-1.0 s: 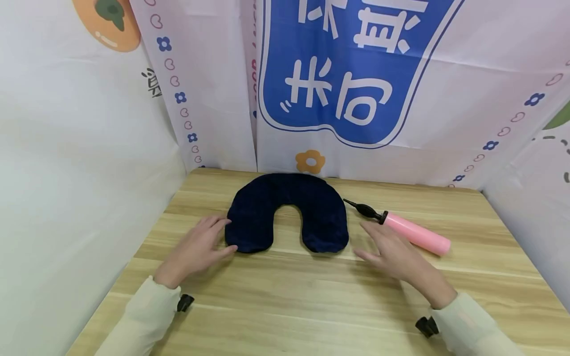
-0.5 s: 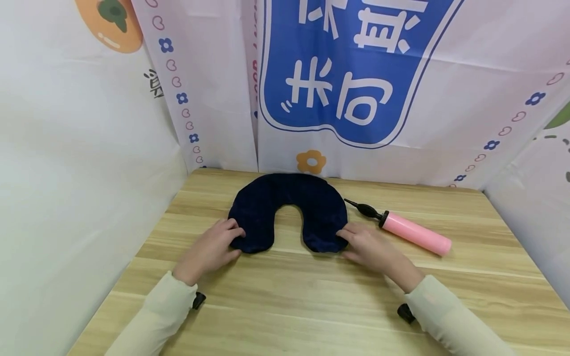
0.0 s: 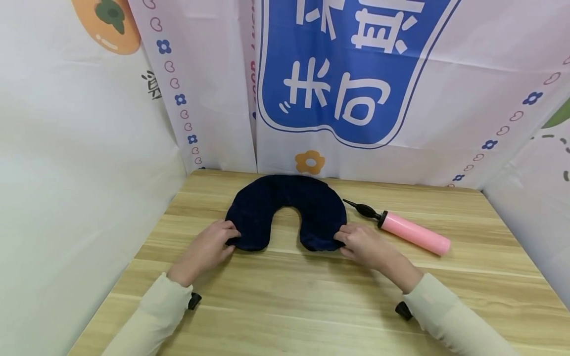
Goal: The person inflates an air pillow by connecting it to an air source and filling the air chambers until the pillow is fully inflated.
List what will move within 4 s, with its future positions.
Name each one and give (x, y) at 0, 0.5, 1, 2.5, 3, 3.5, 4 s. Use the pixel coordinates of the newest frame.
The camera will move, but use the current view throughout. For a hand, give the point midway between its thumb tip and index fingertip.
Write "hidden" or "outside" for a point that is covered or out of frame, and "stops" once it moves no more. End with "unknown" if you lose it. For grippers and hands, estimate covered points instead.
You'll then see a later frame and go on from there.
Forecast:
navy U-shaped inflatable neck pillow: (286, 192) (290, 197) (294, 197) (308, 216) (312, 222) (309, 238) (307, 238)
left hand: (230, 241) (220, 226) (223, 232) (278, 286) (251, 261) (235, 245) (280, 269)
right hand: (330, 245) (311, 267) (323, 248) (328, 223) (330, 231) (315, 258) (325, 223)

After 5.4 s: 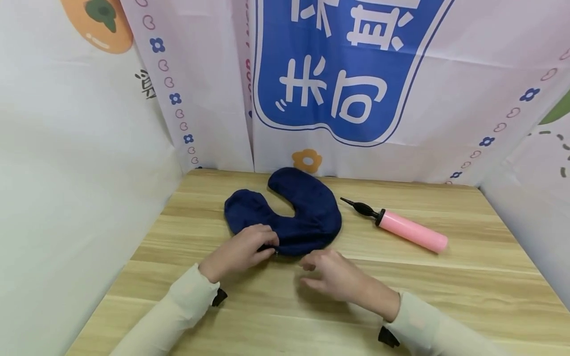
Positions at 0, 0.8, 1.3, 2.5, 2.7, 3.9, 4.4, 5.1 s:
navy U-shaped inflatable neck pillow: (298, 232) (298, 231) (298, 231) (298, 231) (297, 232) (288, 239) (287, 241) (286, 245)
left hand: (269, 250) (280, 247) (279, 249) (291, 252) (282, 252) (291, 259) (305, 247) (302, 255)
right hand: (292, 273) (284, 252) (294, 256) (307, 261) (317, 255) (324, 245) (327, 247) (330, 233)

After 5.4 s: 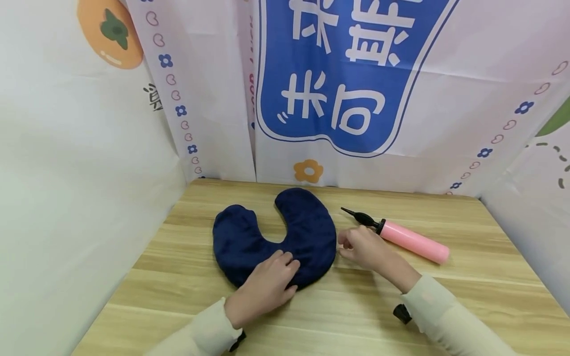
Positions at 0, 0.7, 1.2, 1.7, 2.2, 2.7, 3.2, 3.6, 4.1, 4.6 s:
left hand: (290, 277) (261, 284) (257, 277) (250, 253) (268, 252) (277, 255) (283, 259) (290, 251) (293, 248) (294, 246)
right hand: (331, 247) (318, 256) (321, 247) (314, 241) (307, 239) (289, 259) (284, 265) (286, 250) (307, 237) (390, 235)

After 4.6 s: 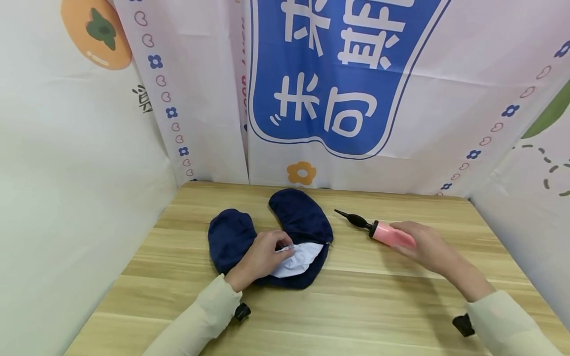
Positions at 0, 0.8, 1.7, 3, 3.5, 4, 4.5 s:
navy U-shaped inflatable neck pillow: (280, 255) (276, 241) stops
pink hand pump with black nozzle: (395, 236) (392, 236) (355, 228) (346, 247) (344, 253) stops
left hand: (288, 249) (281, 228) (282, 222) stops
right hand: (383, 236) (391, 239) (360, 235) (351, 252) (349, 259) stops

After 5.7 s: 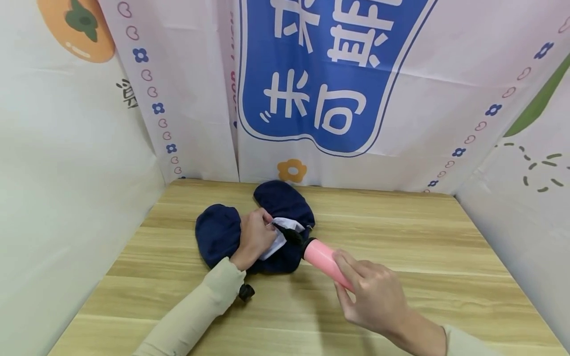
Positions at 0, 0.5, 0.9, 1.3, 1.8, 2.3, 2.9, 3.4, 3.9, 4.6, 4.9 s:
navy U-shaped inflatable neck pillow: (264, 239) (263, 241) (263, 241) (262, 238) (262, 237) (259, 233) (256, 228) (255, 226) stops
pink hand pump with black nozzle: (323, 258) (321, 261) (319, 260) (325, 256) (325, 254) (317, 255) (304, 249) (326, 263) (303, 246) (327, 257) (313, 251)
left hand: (265, 226) (263, 229) (263, 228) (263, 224) (275, 237) (283, 227) (282, 214) (281, 213) (280, 216) (277, 213) (282, 219)
right hand: (329, 268) (327, 269) (325, 269) (332, 268) (334, 265) (321, 267) (307, 260) (332, 279) (308, 258) (330, 270) (318, 263)

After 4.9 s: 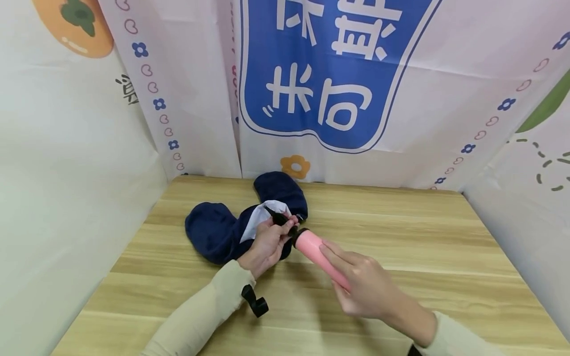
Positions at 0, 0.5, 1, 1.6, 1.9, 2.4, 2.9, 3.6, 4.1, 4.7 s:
pink hand pump with black nozzle: (315, 251) (326, 257) (313, 249) (337, 263) (342, 263) (319, 253) (342, 261) (342, 263) (317, 255) (343, 261)
right hand: (321, 263) (331, 270) (318, 258) (344, 276) (347, 276) (323, 261) (351, 273) (349, 276) (322, 265) (348, 275)

